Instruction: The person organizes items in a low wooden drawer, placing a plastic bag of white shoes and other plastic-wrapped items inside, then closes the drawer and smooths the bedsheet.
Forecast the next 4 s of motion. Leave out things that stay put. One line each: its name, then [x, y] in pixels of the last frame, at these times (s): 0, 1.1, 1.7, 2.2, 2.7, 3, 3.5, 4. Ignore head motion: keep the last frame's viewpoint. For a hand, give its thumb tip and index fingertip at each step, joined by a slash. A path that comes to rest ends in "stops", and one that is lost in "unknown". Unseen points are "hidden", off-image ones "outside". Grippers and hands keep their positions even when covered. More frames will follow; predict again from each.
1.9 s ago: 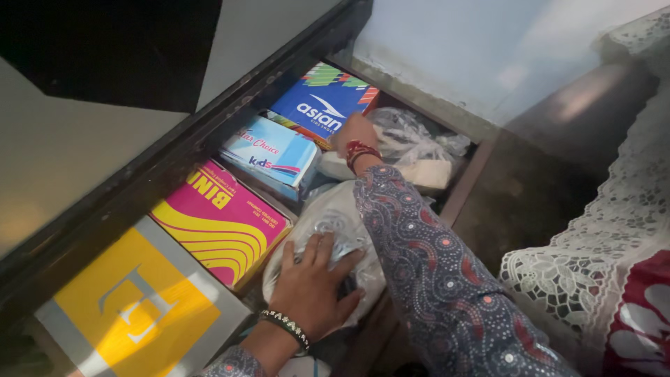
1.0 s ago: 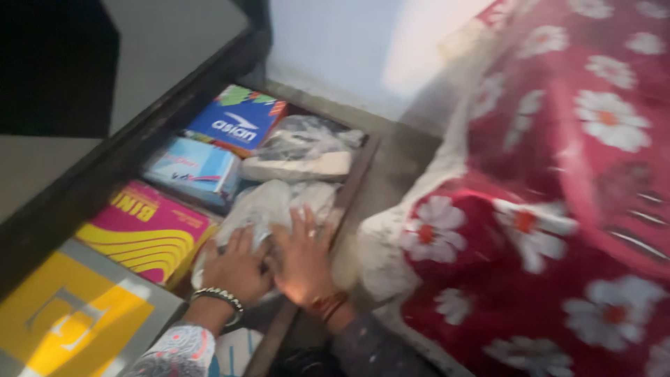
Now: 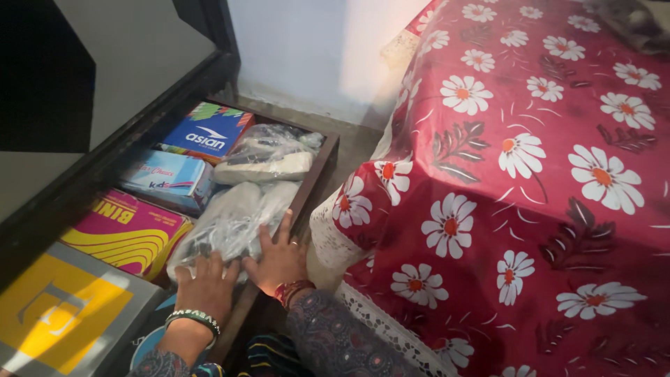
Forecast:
low wooden drawer: [188, 239] [193, 224] [186, 217] [176, 213] [175, 220] [173, 219] [172, 223] [165, 221]
left hand: [227, 285]/[234, 259] [267, 311]/[270, 256] [240, 295]/[252, 240] [212, 280]/[220, 238] [217, 299]/[211, 254] [210, 299]/[212, 257] [196, 313]/[224, 271] [190, 291]/[195, 256]
right hand: [245, 262]/[265, 222] [280, 238]/[293, 229] [263, 234]/[263, 220] [215, 252]/[230, 234] [227, 260]/[239, 242] [225, 256]/[239, 238] [220, 252]/[232, 225] [201, 268]/[236, 238]

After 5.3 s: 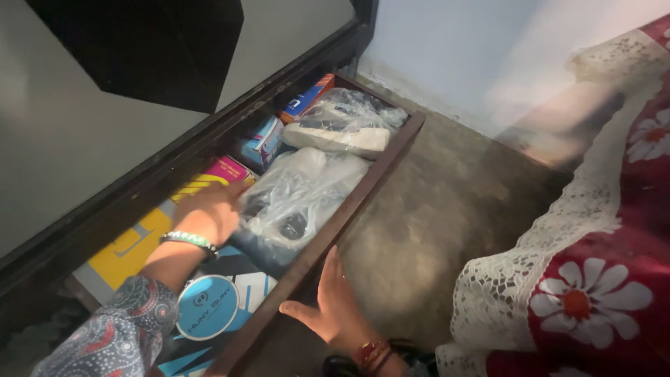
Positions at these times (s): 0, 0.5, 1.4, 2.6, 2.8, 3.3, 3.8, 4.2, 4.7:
low wooden drawer: [267, 220] [265, 213] [275, 197] stops
left hand: [243, 205]/[249, 191] [239, 184]/[245, 167] [260, 160]/[261, 154] [312, 173]/[319, 157] [320, 200]/[337, 176] [320, 202]/[325, 184] [334, 195]/[347, 163] [331, 164]/[341, 134] [329, 190]/[334, 158]
right hand: [284, 307]/[335, 249] [284, 310]/[336, 247] [291, 257]/[317, 212] [295, 252]/[318, 206] [293, 256]/[321, 209] [294, 275]/[318, 213] [295, 264]/[329, 208] [298, 254]/[317, 206] [302, 253]/[327, 205]

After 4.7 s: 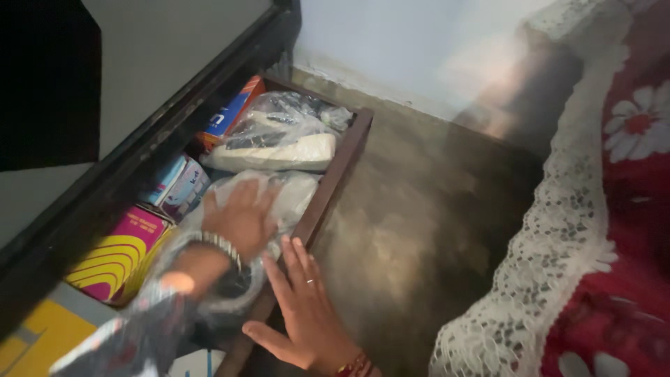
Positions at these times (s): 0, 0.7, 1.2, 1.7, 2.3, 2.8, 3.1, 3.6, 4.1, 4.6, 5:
left hand: [273, 225]/[274, 184] [256, 270]/[266, 234] [203, 324]/[199, 266] [140, 246]/[154, 222] [156, 224]/[161, 223] [188, 221]/[178, 207] [189, 217]/[180, 197] [158, 334]/[124, 279] [114, 363]/[104, 326] [108, 334]/[120, 303] [194, 370]/[196, 344]
right hand: [245, 329]/[270, 255] [236, 359]/[260, 273] [232, 374]/[244, 280] outside/[192, 331] outside/[218, 299] [214, 370]/[228, 290] [216, 372]/[228, 293] outside/[202, 308] outside outside outside/[192, 347]

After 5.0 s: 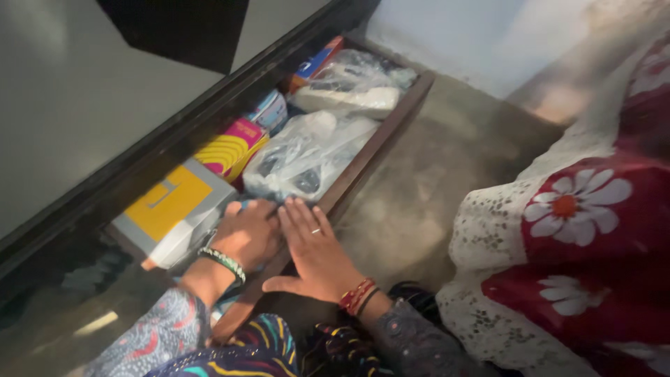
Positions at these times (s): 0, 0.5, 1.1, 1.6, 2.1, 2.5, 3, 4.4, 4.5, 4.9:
left hand: [275, 237]/[277, 222] [271, 219]/[275, 203] [316, 234]/[304, 194] [307, 222]/[306, 207] [286, 229]/[287, 224] [287, 229]/[287, 216] [293, 228]/[286, 212] [321, 250]/[314, 197] [321, 248]/[314, 198] [304, 247]/[308, 200]
right hand: [264, 287]/[285, 209] [267, 280]/[282, 215] [308, 244]/[323, 186] [311, 236]/[353, 172] [312, 236]/[327, 188] [300, 244]/[309, 195] [296, 245]/[308, 193] [329, 206]/[371, 176] [325, 203]/[370, 176] [317, 193]/[366, 173]

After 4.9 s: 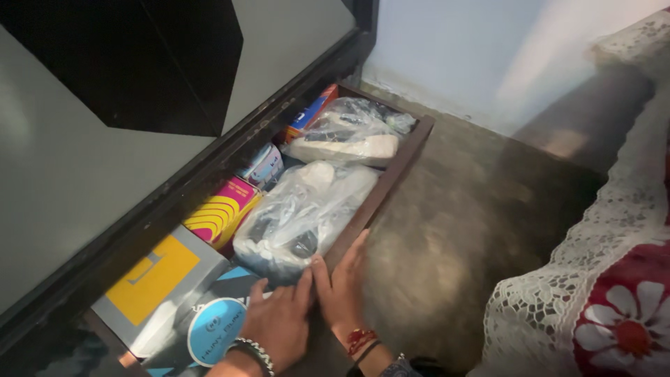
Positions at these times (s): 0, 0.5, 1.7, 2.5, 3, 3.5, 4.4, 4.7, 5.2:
low wooden drawer: [277, 230] [259, 208] [261, 211] [257, 218] [256, 213] [257, 215] [257, 214] [251, 206] [240, 199]
left hand: [305, 322]/[306, 268] [272, 286]/[267, 238] [253, 301]/[237, 283] [261, 304]/[245, 265] [268, 284]/[258, 245] [268, 284]/[259, 245] [258, 275]/[252, 235] [245, 271]/[238, 234] [213, 275]/[205, 212]
right hand: [315, 259]/[367, 233] [274, 232]/[323, 209] [270, 229]/[325, 218] [274, 239]/[297, 223] [275, 235]/[302, 221] [273, 236]/[290, 220] [268, 233]/[276, 223] [258, 229]/[284, 209] [244, 209]/[274, 205]

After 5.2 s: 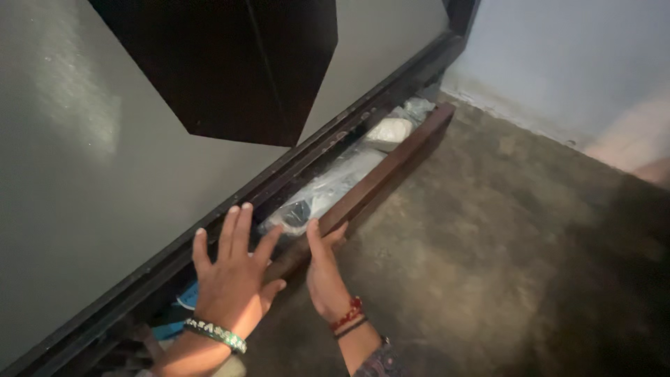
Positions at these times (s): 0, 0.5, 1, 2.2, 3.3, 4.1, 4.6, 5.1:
low wooden drawer: [312, 209] [315, 209] [307, 201] [311, 203] [352, 202] [352, 202] [352, 202] hidden
left hand: [280, 287]/[279, 221] [272, 278]/[262, 203] [256, 258]/[267, 199] [255, 233]/[275, 193] [364, 278]/[355, 184] unknown
right hand: [317, 222]/[343, 218] [303, 249]/[343, 220] [277, 237]/[323, 205] [255, 232]/[294, 203] outside unknown

